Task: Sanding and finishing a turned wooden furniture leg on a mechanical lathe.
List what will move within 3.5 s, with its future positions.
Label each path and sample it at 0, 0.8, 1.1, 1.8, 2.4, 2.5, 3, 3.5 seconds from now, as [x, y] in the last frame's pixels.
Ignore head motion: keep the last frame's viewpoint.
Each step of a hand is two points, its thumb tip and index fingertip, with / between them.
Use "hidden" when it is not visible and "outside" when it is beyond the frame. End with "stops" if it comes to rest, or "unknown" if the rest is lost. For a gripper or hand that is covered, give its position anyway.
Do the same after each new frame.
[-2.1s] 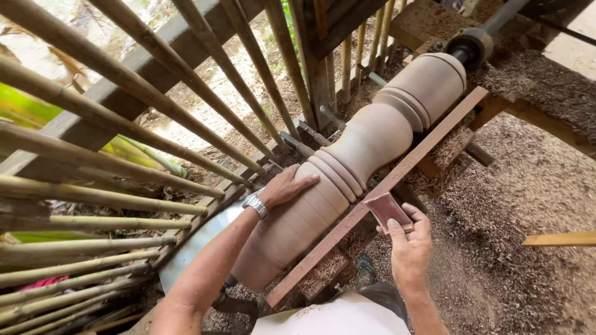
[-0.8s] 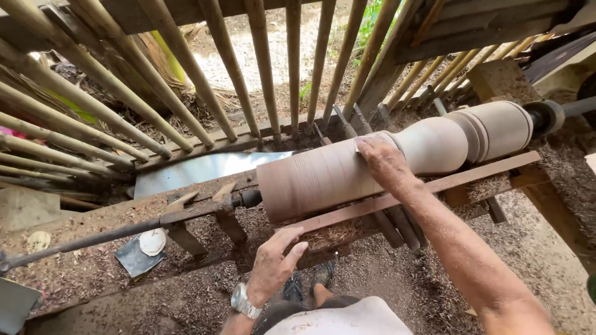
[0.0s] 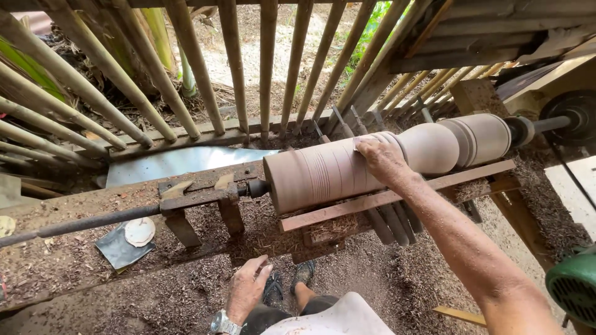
folded reddish sandpaper: [358, 143] [344, 146] [338, 146] [322, 149] [308, 153] [309, 153] [346, 144] hidden
left hand: [268, 267]/[264, 258] [267, 266]/[262, 257] [266, 267]/[263, 259] [265, 272]/[261, 261] [266, 276]/[261, 264] [266, 275]/[261, 264] [271, 276]/[265, 265] [275, 285]/[270, 274]
right hand: [371, 149]/[357, 143] [358, 151]/[346, 142] [347, 152]/[339, 149] [333, 152]/[321, 148] [319, 153]/[311, 155] [318, 156]/[308, 156] [357, 147]/[348, 148] [377, 144]/[368, 145]

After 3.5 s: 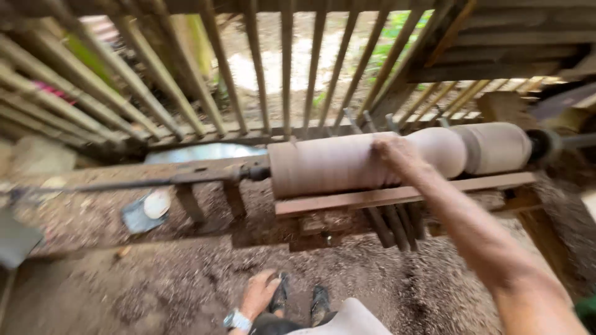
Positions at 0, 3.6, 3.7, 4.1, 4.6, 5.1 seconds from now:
turned wooden furniture leg: [399, 158] [399, 158] [399, 158] [398, 164] [393, 171] [391, 173]
left hand: [278, 279]/[276, 269] [444, 237]/[430, 230] [434, 201]/[419, 194] [388, 138]/[372, 129] [373, 141]/[356, 137] [369, 139]/[353, 140]

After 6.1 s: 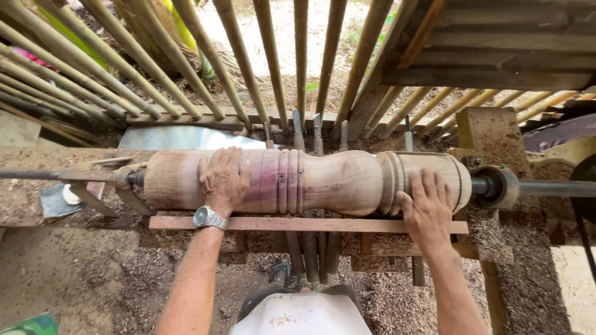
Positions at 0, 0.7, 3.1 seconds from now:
turned wooden furniture leg: [307, 182] [294, 182] [320, 182]
left hand: [245, 161]/[240, 149] [244, 163]/[238, 152] [255, 185]/[249, 169]
right hand: [402, 193]/[416, 171] [439, 139]/[438, 142] [438, 200]/[446, 185]

